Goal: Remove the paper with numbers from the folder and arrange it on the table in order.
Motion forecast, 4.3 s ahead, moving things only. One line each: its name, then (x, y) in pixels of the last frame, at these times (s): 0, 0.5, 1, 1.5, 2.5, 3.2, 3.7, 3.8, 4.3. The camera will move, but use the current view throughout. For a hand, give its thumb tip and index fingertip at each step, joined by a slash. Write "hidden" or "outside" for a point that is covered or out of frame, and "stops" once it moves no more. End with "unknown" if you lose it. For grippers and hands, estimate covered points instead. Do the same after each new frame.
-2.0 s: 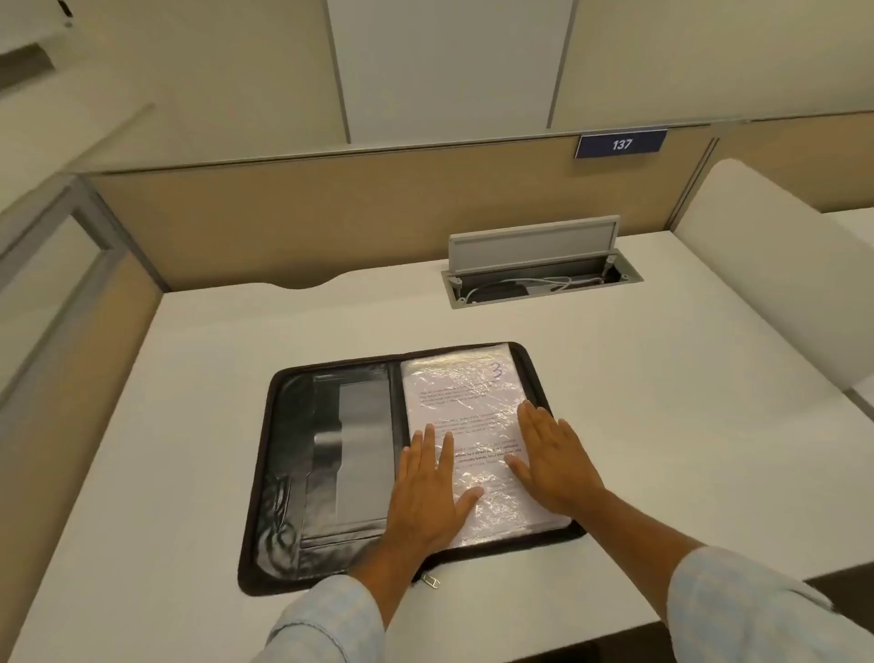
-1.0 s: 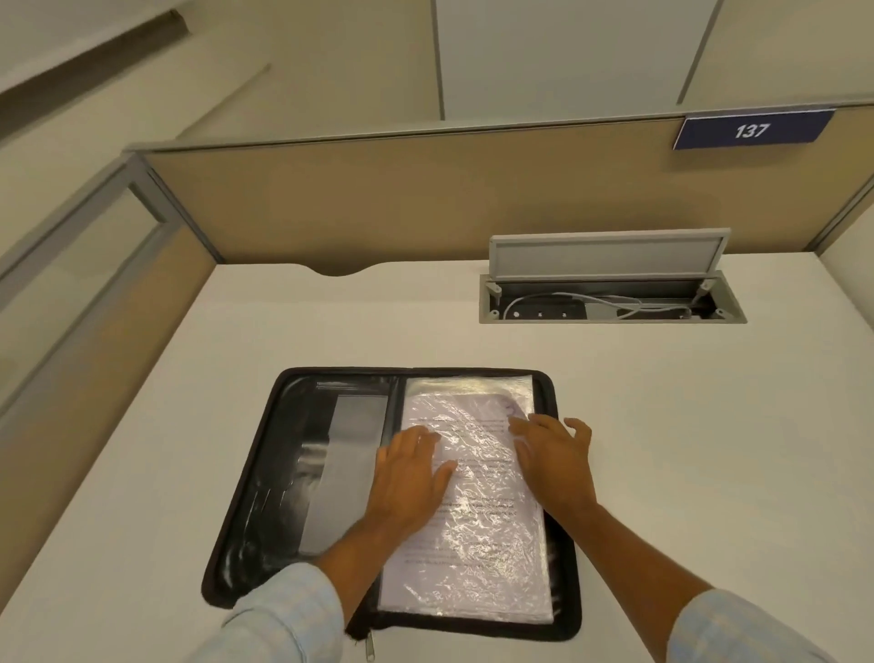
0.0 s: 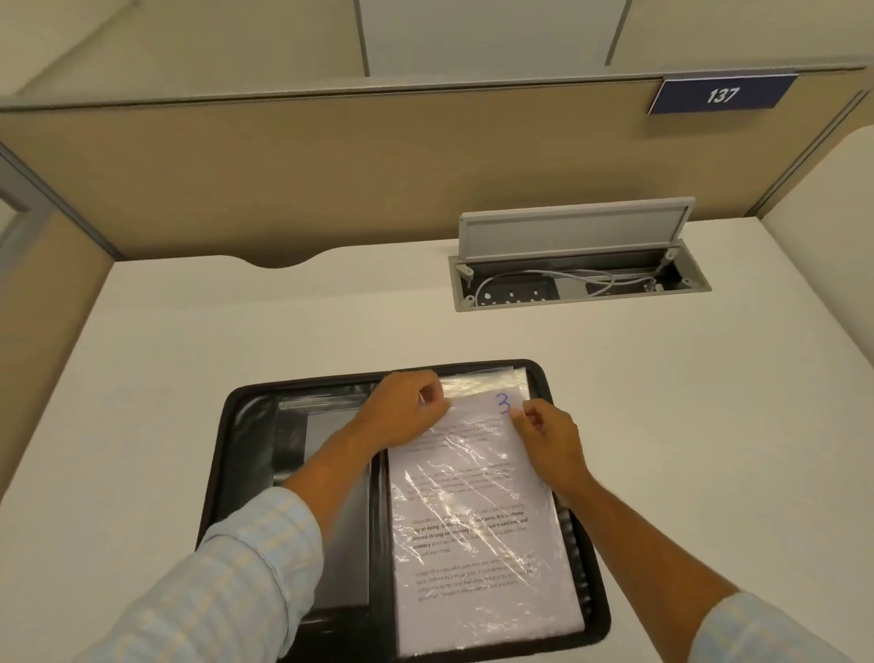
printed sheet numbered 3: (475, 513) (476, 511) (458, 417) (449, 344) (328, 290) (187, 368) (170, 357) (163, 354) (156, 343)
clear plastic sleeve: (475, 506) (479, 508) (476, 505) (472, 484) stops
left hand: (443, 402)/(440, 406) (438, 405)/(441, 401) (420, 322)/(419, 328) (413, 249)/(419, 252) (263, 325)/(265, 317) (117, 390)/(128, 393) (135, 376)/(96, 358) (163, 388)/(128, 369) (190, 390)/(150, 370)
right hand: (515, 409)/(517, 424) (518, 412)/(511, 423) (517, 410)/(512, 420) (500, 341)/(528, 313) (405, 279)/(394, 281) (253, 390)/(247, 385) (228, 371)/(234, 354) (226, 380)/(231, 361) (217, 405)/(226, 395)

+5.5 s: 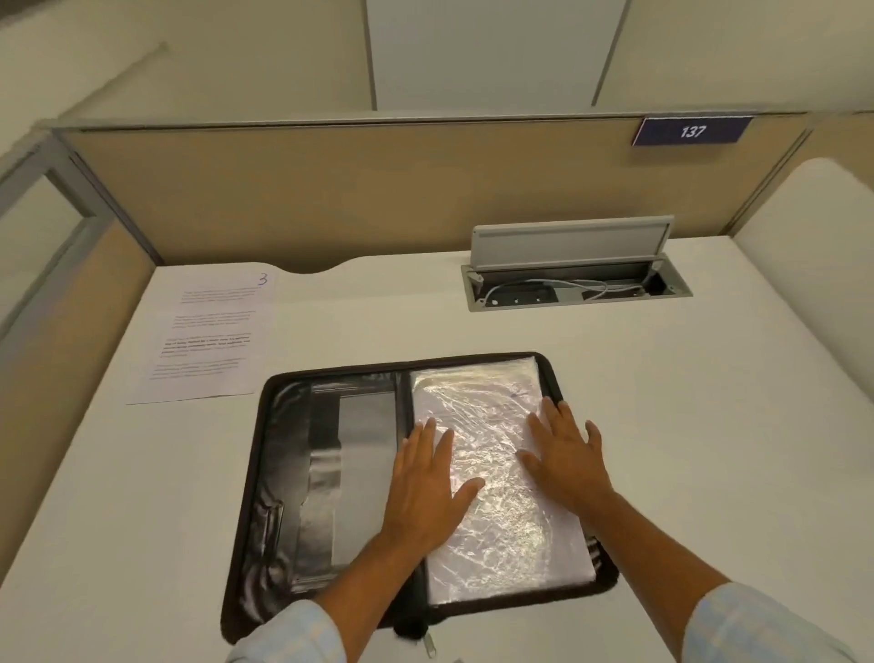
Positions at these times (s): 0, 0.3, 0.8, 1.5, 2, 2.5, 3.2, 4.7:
printed sheet numbered 2: hidden hidden (496, 481) (496, 481) (496, 481) (496, 481) (496, 481) (484, 412)
clear plastic sleeve: (492, 476) (500, 469) (499, 475) (340, 486) (345, 491) stops
left hand: (476, 472)/(443, 420) (535, 522)/(493, 457) (534, 478)/(498, 447) (303, 480)/(311, 476) (276, 494)/(273, 497) (392, 445)/(381, 412) (464, 426)/(461, 395) (457, 328)/(464, 330)
right hand: (519, 444)/(530, 411) (540, 445)/(534, 442) (536, 444)/(550, 418) (490, 459)/(506, 421) (492, 486)/(504, 446) (512, 441)/(525, 403) (516, 415)/(511, 417) (523, 411)/(538, 394)

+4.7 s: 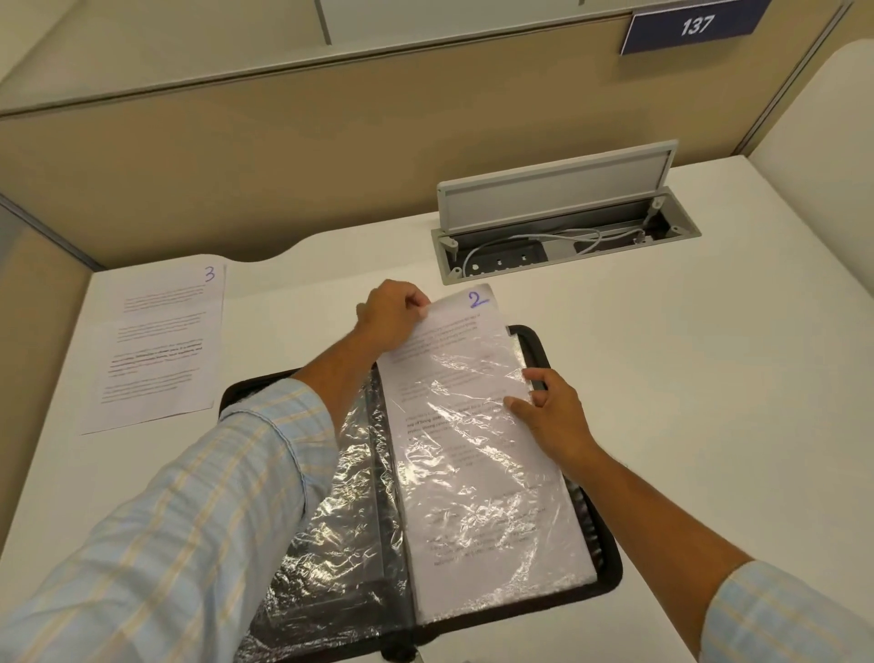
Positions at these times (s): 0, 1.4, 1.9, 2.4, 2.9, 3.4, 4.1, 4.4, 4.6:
printed sheet numbered 2: (462, 403) (313, 266) (230, 384) (159, 380) (169, 367) (164, 367) (155, 368) stops
clear plastic sleeve: (485, 478) (483, 429) stops
left hand: (423, 311)/(430, 313) (248, 304)/(230, 286) (148, 418)/(156, 412) (77, 405)/(85, 403) (99, 388)/(100, 389) (112, 387)/(82, 380) (289, 425)/(253, 382) (394, 478)/(358, 419) (419, 505)/(383, 439)
right hand: (504, 400)/(521, 376) (380, 258)/(373, 249) (315, 385)/(311, 382) (225, 381)/(225, 375) (223, 367)/(220, 364) (219, 370)/(235, 352) (351, 427)/(380, 374) (458, 471)/(502, 420) (495, 491)/(535, 446)

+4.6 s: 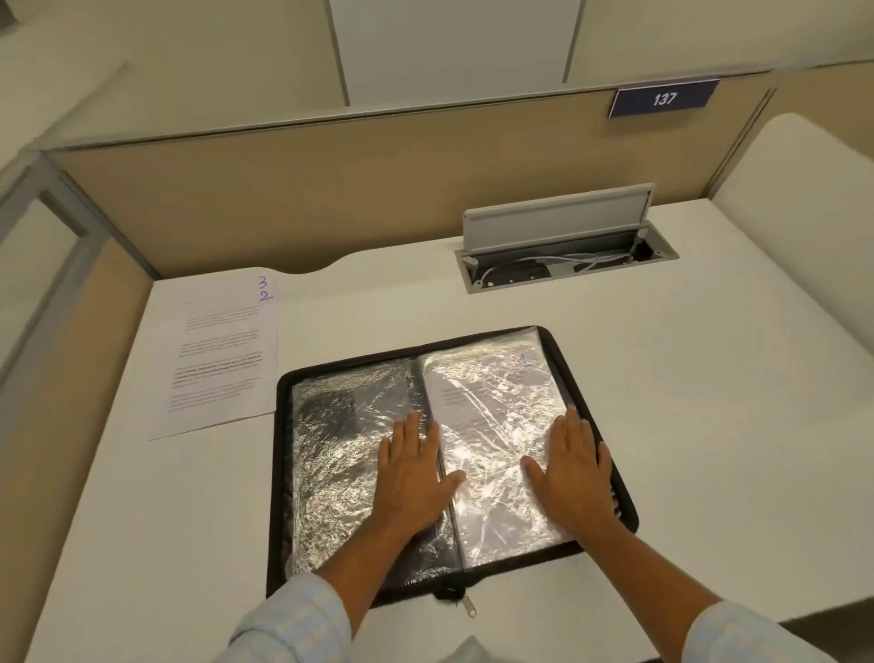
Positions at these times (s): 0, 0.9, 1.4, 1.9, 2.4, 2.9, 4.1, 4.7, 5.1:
clear plastic sleeve: (501, 440) (508, 443) (439, 411) (369, 473) stops
left hand: (463, 466)/(429, 413) (465, 436)/(442, 402) (467, 386)/(439, 380) (315, 439)/(316, 436) (336, 446)/(328, 419) (403, 447)/(377, 418) (469, 390)/(462, 373) (459, 349)/(467, 353) (475, 372)/(472, 366)
right hand: (527, 455)/(558, 418) (540, 431)/(557, 417) (431, 463)/(422, 426) (420, 485)/(424, 460) (404, 533)/(404, 475) (443, 488)/(443, 439) (530, 396)/(541, 364) (543, 377)/(542, 373) (546, 372)/(540, 372)

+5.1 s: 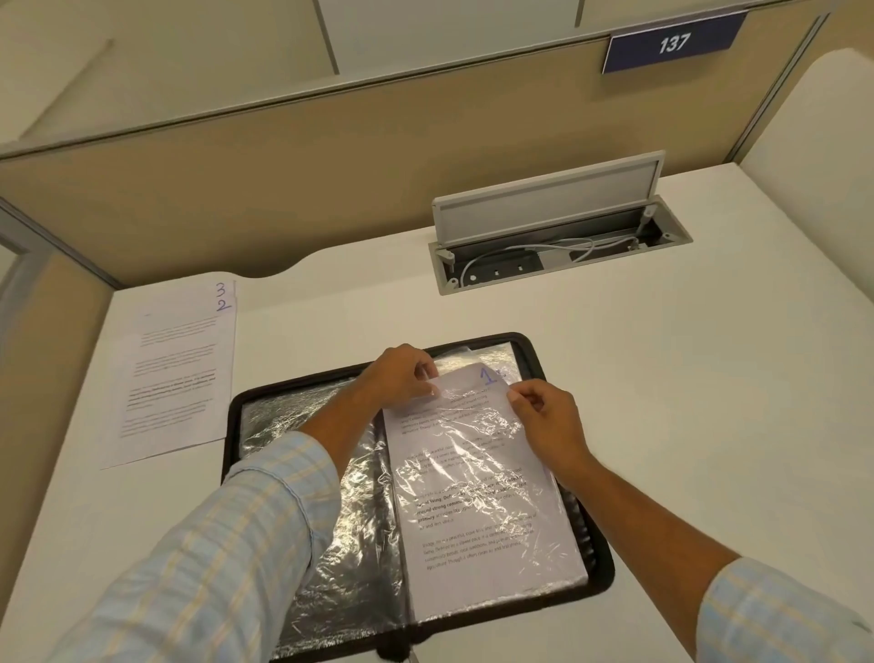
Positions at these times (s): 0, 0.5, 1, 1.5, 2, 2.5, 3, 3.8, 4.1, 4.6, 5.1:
printed sheet numbered 1: (475, 485) (455, 411) (425, 274) (338, 260) (215, 356) (176, 434) (175, 403) (177, 393) (169, 401) stops
clear plastic sleeve: (478, 481) (478, 485) (477, 483) (475, 457) stops
left hand: (435, 393)/(432, 386) (407, 311)/(408, 317) (362, 201)/(370, 208) (251, 176)/(259, 177) (106, 332)/(80, 306) (99, 449)/(107, 460) (113, 418)/(106, 428) (130, 408)/(103, 399) (213, 427)/(190, 404) (364, 484)/(348, 440) (407, 525)/(387, 464)
right hand: (513, 395)/(508, 394) (516, 409)/(517, 398) (513, 399)/(527, 376) (423, 293)/(441, 252) (279, 343)/(275, 346) (227, 436)/(216, 433) (218, 399)/(225, 397) (231, 402)/(254, 373) (313, 435)/(328, 415) (455, 500)/(501, 462) (507, 532)/(520, 503)

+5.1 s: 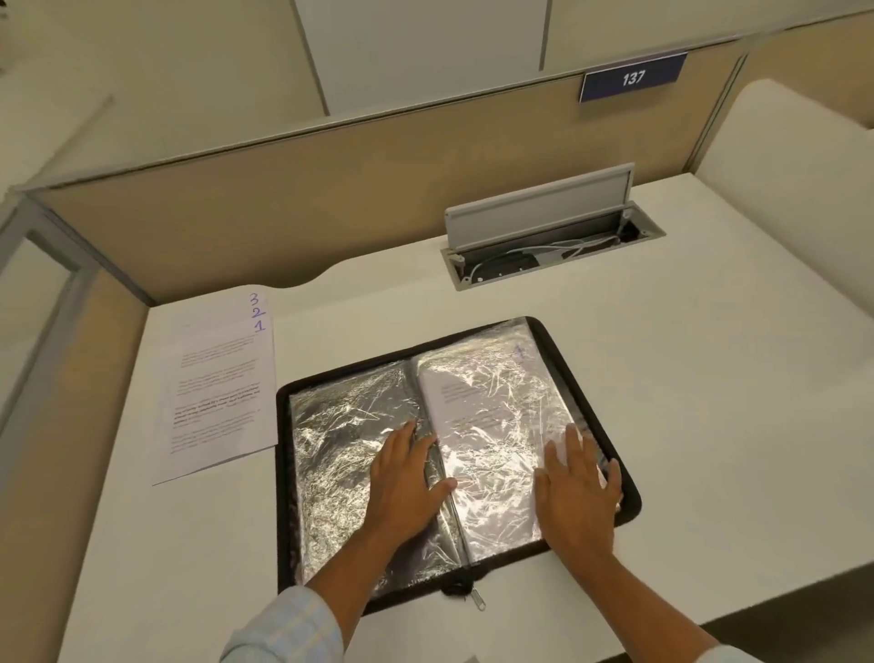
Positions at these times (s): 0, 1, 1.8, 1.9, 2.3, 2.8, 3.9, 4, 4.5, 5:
printed sheet numbered 4: (503, 437) (503, 437) (503, 437) (503, 437) (503, 437) (503, 437) (493, 399) (481, 380) (426, 300) (369, 205)
clear plastic sleeve: (503, 435) (364, 472) (375, 474) stops
left hand: (457, 477)/(432, 430) (342, 430)/(333, 420) (400, 416)/(392, 388) (418, 408)/(411, 380) (474, 382)/(463, 364) (468, 345)/(471, 343) (458, 328)/(458, 328) (441, 309)/(439, 309) (390, 235)/(391, 239) (332, 149)/(334, 154)
right hand: (546, 475)/(552, 455) (352, 517)/(346, 470) (499, 404)/(511, 384) (507, 395)/(518, 375) (527, 370)/(522, 353) (532, 358)/(525, 358) (529, 357)/(531, 339) (532, 359)/(532, 340) (529, 362)/(530, 349) (526, 303)/(513, 313)

